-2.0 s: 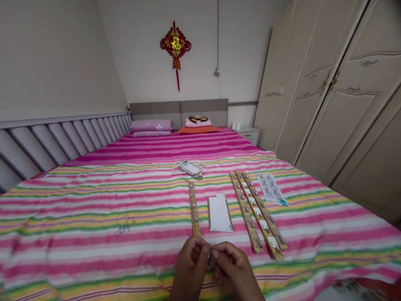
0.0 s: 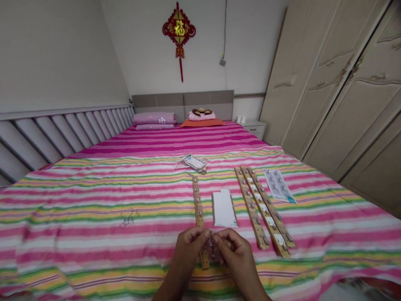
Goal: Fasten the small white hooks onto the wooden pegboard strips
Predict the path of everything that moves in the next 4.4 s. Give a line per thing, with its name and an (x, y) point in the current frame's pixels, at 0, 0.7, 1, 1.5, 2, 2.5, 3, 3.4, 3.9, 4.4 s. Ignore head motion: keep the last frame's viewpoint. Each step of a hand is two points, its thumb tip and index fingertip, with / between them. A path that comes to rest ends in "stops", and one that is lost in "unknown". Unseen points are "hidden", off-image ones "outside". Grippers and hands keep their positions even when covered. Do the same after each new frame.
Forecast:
left hand: (213, 231)/(212, 237) (212, 230)/(210, 238) (207, 229)/(210, 240) (207, 223)/(209, 234) (210, 230)/(211, 234) (206, 228)/(208, 239) (210, 230)/(211, 232) (209, 228)/(208, 237) (208, 226)/(207, 234) (202, 223)/(204, 228)
right hand: (213, 235)/(216, 243) (212, 236)/(213, 244) (212, 236)/(212, 244) (213, 234)/(214, 242) (213, 233)/(215, 239) (210, 234)/(212, 241) (214, 232)/(216, 238) (213, 233)/(215, 239) (212, 235)/(210, 234) (207, 238)/(207, 243)

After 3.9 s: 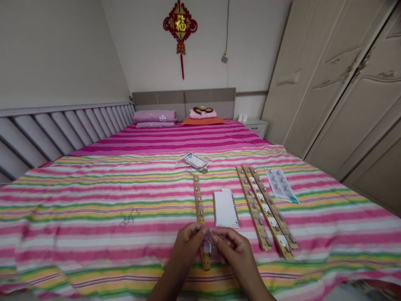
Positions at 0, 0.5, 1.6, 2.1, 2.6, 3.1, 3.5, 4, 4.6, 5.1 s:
left hand: (209, 227)/(209, 234) (203, 223)/(205, 229) (213, 231)/(210, 236) (209, 227)/(207, 238) (208, 226)/(205, 238) (206, 227)/(208, 234) (207, 233)/(208, 242) (206, 228)/(208, 243) (206, 238)/(206, 246) (206, 240)/(203, 244)
right hand: (214, 236)/(212, 235) (209, 240)/(208, 244) (212, 238)/(215, 248) (209, 239)/(210, 248) (208, 242)/(208, 250) (210, 237)/(212, 245) (212, 239)/(214, 247) stops

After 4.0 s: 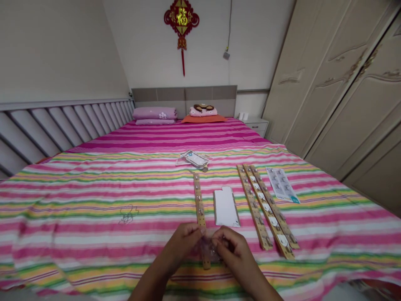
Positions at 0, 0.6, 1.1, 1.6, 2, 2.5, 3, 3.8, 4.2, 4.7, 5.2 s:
clear adhesive hook: (210, 248) (213, 250) (212, 250) (213, 238) (213, 236) (213, 239) (213, 241) (210, 240) (209, 245) stops
left hand: (207, 227)/(209, 242) (207, 238)/(207, 245) (207, 240)/(204, 243) (208, 225)/(209, 225) (207, 225)/(208, 230) (207, 223)/(208, 222) (214, 226)/(213, 226) (209, 235)/(207, 234) (207, 241)/(208, 247) (208, 236)/(208, 243) (207, 241)/(208, 245)
right hand: (213, 240)/(215, 248) (212, 241)/(216, 249) (212, 241)/(215, 250) (217, 229)/(218, 236) (218, 228)/(219, 236) (216, 231)/(219, 239) (215, 234)/(216, 240) (217, 237)/(212, 242) (215, 241)/(215, 250) (216, 238)/(217, 247) (215, 240)/(218, 250)

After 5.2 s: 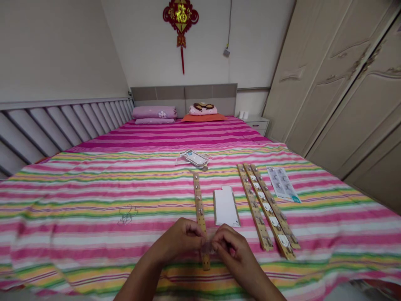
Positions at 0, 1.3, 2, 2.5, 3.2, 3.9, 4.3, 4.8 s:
clear adhesive hook: (210, 244) (214, 238) (222, 232) (211, 225) (204, 229) stops
left hand: (206, 242)/(207, 246) (211, 231)/(213, 236) (193, 210)/(189, 215) (179, 190)/(179, 188) (188, 221)/(193, 216) (191, 228)/(200, 221) stops
right hand: (214, 241)/(217, 251) (224, 242)/(211, 238) (236, 235)/(228, 227) (208, 214)/(210, 220) (207, 221)/(206, 224) (207, 220)/(206, 224) (207, 220)/(206, 225) (205, 217)/(204, 223)

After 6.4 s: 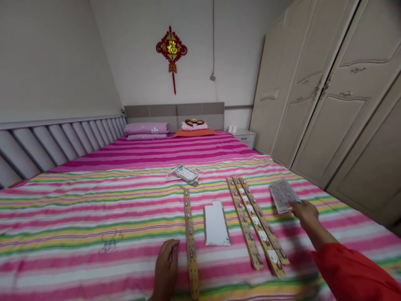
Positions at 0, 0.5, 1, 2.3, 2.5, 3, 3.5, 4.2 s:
blister pack of hooks: hidden (248, 242) (217, 295) outside outside outside (206, 283) (188, 248)
left hand: (177, 247)/(180, 243) (174, 242)/(174, 239) (189, 257)/(200, 255) outside outside outside (226, 246)/(213, 249) (204, 236)/(202, 237)

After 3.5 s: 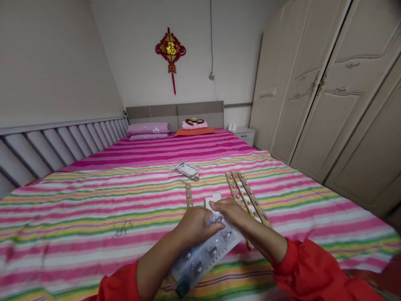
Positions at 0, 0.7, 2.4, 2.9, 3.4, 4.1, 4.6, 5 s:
blister pack of hooks: (206, 253) (190, 227) (186, 217) (203, 229) (211, 230) (208, 228) (217, 248) (218, 252)
left hand: (222, 225)/(212, 229) (203, 218)/(201, 219) unknown
right hand: (209, 203)/(221, 216) (203, 201)/(215, 210) (205, 193)/(207, 190) (187, 229)/(206, 194) (198, 223)/(200, 197) (202, 233)/(199, 207) (208, 238)/(198, 218) (209, 243)/(195, 224)

